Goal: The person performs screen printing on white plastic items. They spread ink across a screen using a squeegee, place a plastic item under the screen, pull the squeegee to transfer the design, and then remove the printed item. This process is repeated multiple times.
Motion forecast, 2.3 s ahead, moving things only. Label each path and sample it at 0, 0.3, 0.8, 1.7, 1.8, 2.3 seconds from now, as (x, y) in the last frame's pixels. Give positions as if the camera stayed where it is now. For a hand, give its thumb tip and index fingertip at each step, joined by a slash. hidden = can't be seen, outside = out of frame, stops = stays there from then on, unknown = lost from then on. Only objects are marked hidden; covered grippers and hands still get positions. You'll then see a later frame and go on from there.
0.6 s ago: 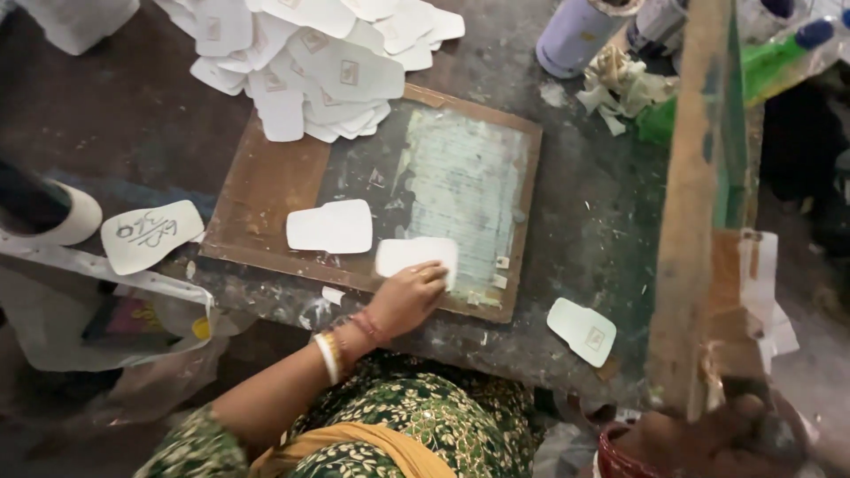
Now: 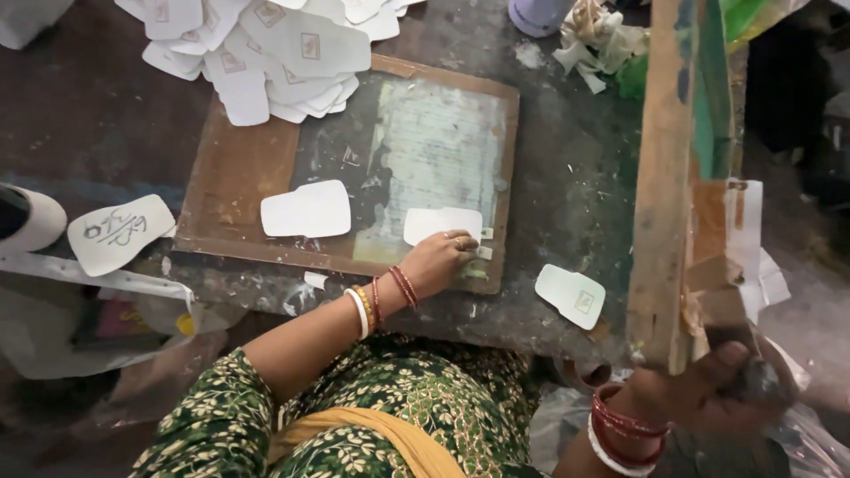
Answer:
white plastic piece: (442, 226) (424, 232) (424, 232) (424, 232) (424, 232) hidden
wooden screen printing frame with green mesh: (688, 179) (658, 172) (573, 199) (582, 179) (604, 172) (636, 167)
small squeegee: (728, 325) (663, 307) (515, 281) (549, 297) (592, 296) (646, 321)
left hand: (465, 266)/(475, 259) (478, 312)/(484, 304) (432, 311)/(399, 294) (455, 327)/(461, 303) (450, 280)/(460, 255) (363, 153)/(352, 145)
right hand: (740, 346)/(756, 343) (637, 320)/(657, 313) (502, 272)/(515, 269) (557, 303)/(561, 292) (592, 311)/(601, 300) (628, 322)/(644, 309)

